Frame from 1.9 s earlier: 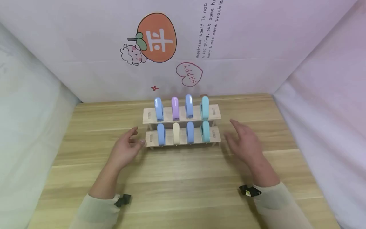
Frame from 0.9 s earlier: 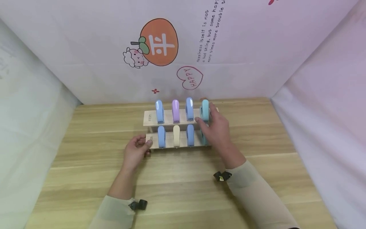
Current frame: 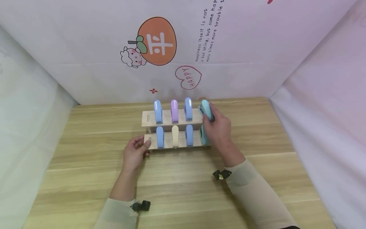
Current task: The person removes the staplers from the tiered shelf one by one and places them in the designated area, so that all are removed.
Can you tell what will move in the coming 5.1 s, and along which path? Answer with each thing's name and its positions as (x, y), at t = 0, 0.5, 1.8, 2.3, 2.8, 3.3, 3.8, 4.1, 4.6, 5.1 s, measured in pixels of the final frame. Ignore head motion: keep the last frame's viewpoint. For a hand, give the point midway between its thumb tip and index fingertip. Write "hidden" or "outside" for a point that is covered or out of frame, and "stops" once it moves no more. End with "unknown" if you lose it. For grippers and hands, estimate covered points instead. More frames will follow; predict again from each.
teal stapler: (206, 110) (215, 110) (233, 115) (234, 118) (232, 121) (232, 123) stops
right hand: (211, 109) (220, 110) (236, 114) (237, 117) (236, 121) (236, 122) (234, 123) (236, 120) (236, 117) (232, 113)

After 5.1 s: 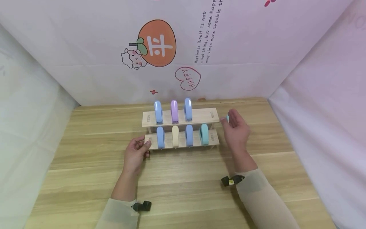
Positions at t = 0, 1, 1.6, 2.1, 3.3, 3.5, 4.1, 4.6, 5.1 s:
blue stapler: (188, 109) (188, 109) (188, 109) (188, 109) (190, 110) (193, 109) (203, 109) (210, 109) (218, 109)
right hand: (231, 113) (213, 111) (201, 112) (194, 110) (195, 108) (198, 108) (208, 108) (215, 109) (223, 109)

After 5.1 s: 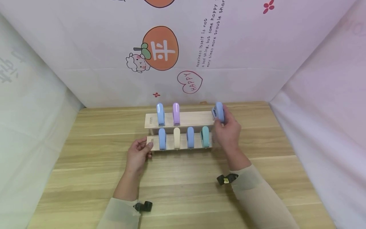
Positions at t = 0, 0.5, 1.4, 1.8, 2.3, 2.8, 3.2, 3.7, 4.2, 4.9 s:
blue stapler: (219, 112) (226, 113) (234, 116) (240, 118) (242, 119) (241, 121) (241, 123) stops
right hand: (223, 112) (230, 113) (239, 116) (243, 118) (246, 119) (246, 121) (245, 123) stops

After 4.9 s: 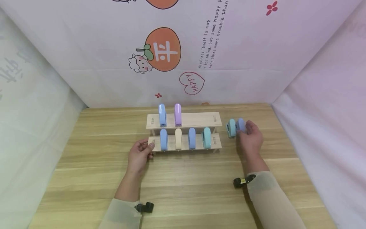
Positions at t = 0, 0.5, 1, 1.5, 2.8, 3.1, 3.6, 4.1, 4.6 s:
right hand: (248, 126) (250, 124) (246, 121) (238, 118) (216, 115) (212, 114) (199, 115) (191, 115) (182, 114)

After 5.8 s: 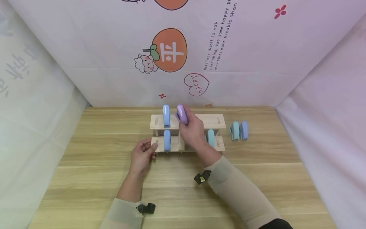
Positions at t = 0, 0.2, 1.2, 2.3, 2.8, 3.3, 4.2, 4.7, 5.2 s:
purple stapler: (182, 114) (184, 114) (197, 114) (215, 115) (223, 116) (229, 117) (242, 119) (251, 121) (256, 124)
right hand: (186, 113) (188, 113) (202, 113) (220, 114) (228, 115) (233, 116) (246, 119) (255, 121) (261, 123)

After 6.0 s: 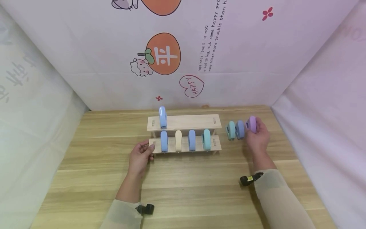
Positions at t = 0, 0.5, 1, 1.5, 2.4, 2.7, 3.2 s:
right hand: (256, 123) (255, 127) (255, 127) (257, 127) (257, 121) (249, 120) (240, 118)

